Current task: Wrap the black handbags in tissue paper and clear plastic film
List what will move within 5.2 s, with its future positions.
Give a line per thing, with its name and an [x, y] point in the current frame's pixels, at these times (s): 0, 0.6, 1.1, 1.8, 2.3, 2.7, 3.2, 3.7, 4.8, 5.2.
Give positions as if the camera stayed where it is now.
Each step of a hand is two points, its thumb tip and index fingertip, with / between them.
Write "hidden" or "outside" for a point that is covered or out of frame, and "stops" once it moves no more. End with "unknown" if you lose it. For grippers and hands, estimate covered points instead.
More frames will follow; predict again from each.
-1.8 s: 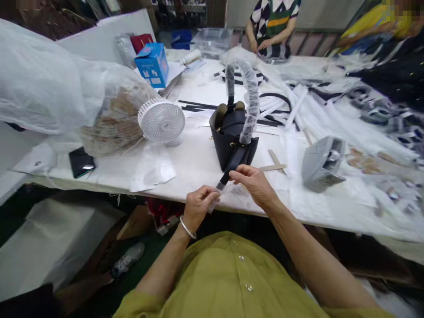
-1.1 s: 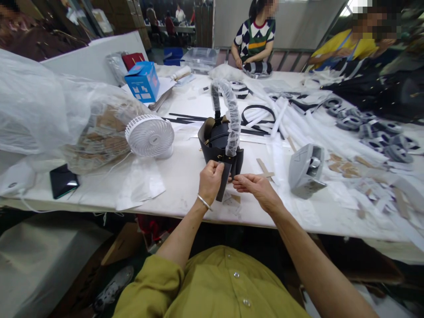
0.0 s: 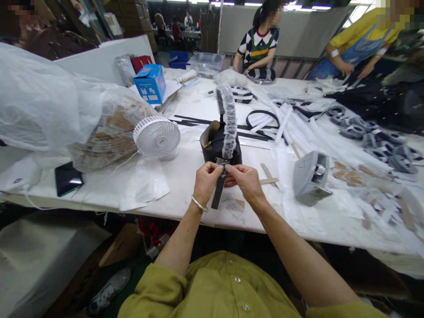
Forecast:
piece of clear tape: hidden hidden hidden hidden hidden [326, 173] [318, 181] [333, 183] [228, 165] [228, 168]
left hand: [223, 167]/[220, 172] [222, 169]/[224, 168] [223, 180]/[228, 167] [213, 182]/[214, 184] [234, 165]/[229, 173] [234, 166]/[229, 172] [234, 166]/[230, 172] [233, 167]/[231, 173] [231, 168]/[231, 176] [225, 165]/[229, 175]
right hand: [224, 166]/[225, 172] [223, 160]/[226, 169] [225, 160]/[228, 168] [228, 159]/[234, 171] [230, 157]/[232, 170] [333, 173]/[322, 175] [321, 182]/[323, 185] [336, 182]/[338, 183] [229, 164]/[235, 170] [231, 168]/[232, 170]

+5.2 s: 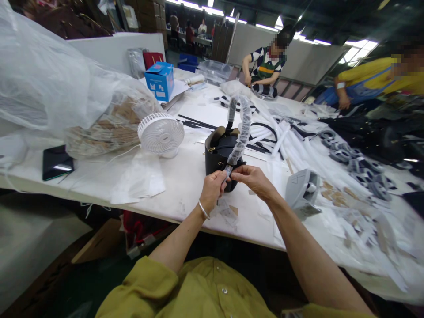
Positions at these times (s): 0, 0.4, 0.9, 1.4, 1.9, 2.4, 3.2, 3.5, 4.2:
black handbag with plastic-wrapped handle: [224, 155] [225, 155] [227, 156] [229, 156] [227, 157] [226, 156] [225, 159] [227, 161] [235, 159]
left hand: [227, 170]/[228, 180] [231, 170]/[231, 181] [235, 172]/[234, 187] [236, 179]/[235, 187] [232, 179]/[231, 189] [234, 176]/[231, 186] [200, 180]/[204, 179] [208, 153]/[218, 148] [237, 165]/[237, 162]
right hand: [231, 174]/[232, 176] [232, 173]/[232, 174] [231, 174]/[225, 176] [224, 169]/[220, 176] [231, 173]/[232, 180] [231, 170]/[230, 179] [243, 175]/[240, 183] [239, 180]/[244, 173] [277, 169]/[276, 167]

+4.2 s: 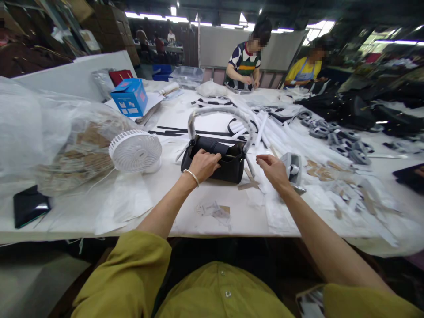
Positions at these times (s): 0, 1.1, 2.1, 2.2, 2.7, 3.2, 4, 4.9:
black handbag with plastic-wrapped handle: [215, 160] [217, 166] [218, 168] [218, 168] [219, 169] [213, 172] [216, 192] [212, 195]
small brown cardboard square: [225, 211] [236, 198] [319, 187] [311, 201] stops
crumpled clear plastic scrap: [213, 211] [229, 196] [350, 188] hidden hidden hidden hidden hidden
narrow cardboard strip: [248, 185] [248, 185] [248, 185] [248, 185] [248, 185] [245, 205] [278, 153] hidden
left hand: [219, 165]/[218, 162] [222, 175]/[223, 174] [224, 173]/[222, 173] [223, 172]/[223, 170] [220, 170]/[219, 174] [215, 158]/[212, 160] [228, 177]/[227, 180] [214, 225]/[214, 199]
right hand: [257, 160]/[256, 159] [239, 193]/[233, 189] [354, 185]/[359, 184] [340, 191]/[347, 192] [285, 190]/[279, 182] [252, 221]/[245, 210] [277, 156]/[272, 157] [221, 201]/[229, 197]

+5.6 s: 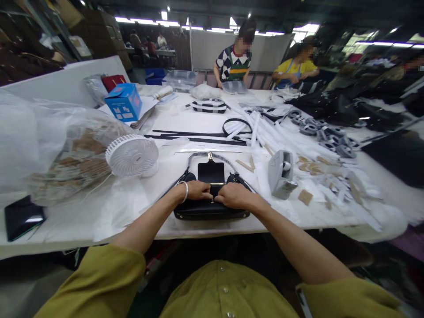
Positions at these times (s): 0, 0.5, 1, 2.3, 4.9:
left hand: [212, 196]/[206, 197] [214, 199]/[210, 195] [215, 208]/[218, 195] [176, 209]/[190, 195] unknown
right hand: [215, 198]/[221, 201] [216, 197]/[222, 199] [226, 209]/[228, 202] [215, 227]/[208, 202] outside

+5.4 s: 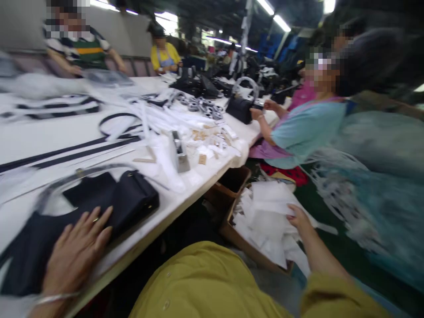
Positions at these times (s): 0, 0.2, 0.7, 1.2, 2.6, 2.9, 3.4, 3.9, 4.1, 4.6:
black handbag with plastic-wrapped handle: [83, 221] [100, 218] [76, 236] [91, 226] [87, 224] [93, 222] [90, 223] [90, 223] [92, 223] [95, 221]
white tissue paper sheet: [228, 205] [201, 205] [63, 206] [89, 216] [83, 217] [87, 216] [86, 215] [88, 217] stops
left hand: [110, 229]/[120, 208] [110, 231]/[112, 212] [113, 232]/[108, 219] [87, 260]/[92, 240] [51, 277]/[33, 264] [48, 271]/[56, 260] [49, 270]/[62, 264] [45, 282]/[67, 264] [51, 279]/[71, 264] [82, 240]/[75, 253]

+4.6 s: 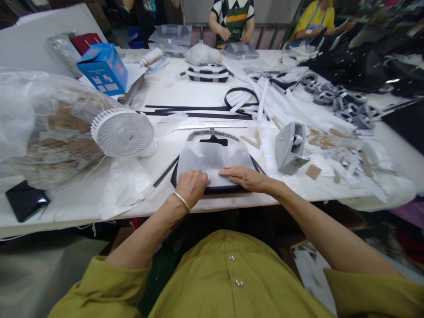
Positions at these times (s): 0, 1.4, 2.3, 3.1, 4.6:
left hand: [207, 178]/[201, 183] [209, 182]/[219, 178] [210, 180]/[215, 180] [214, 179]/[216, 182] [207, 162]/[212, 157]
right hand: [230, 180]/[217, 175] [220, 177]/[217, 174] [221, 179]/[212, 172] [221, 177]/[216, 175] [215, 152]/[215, 156]

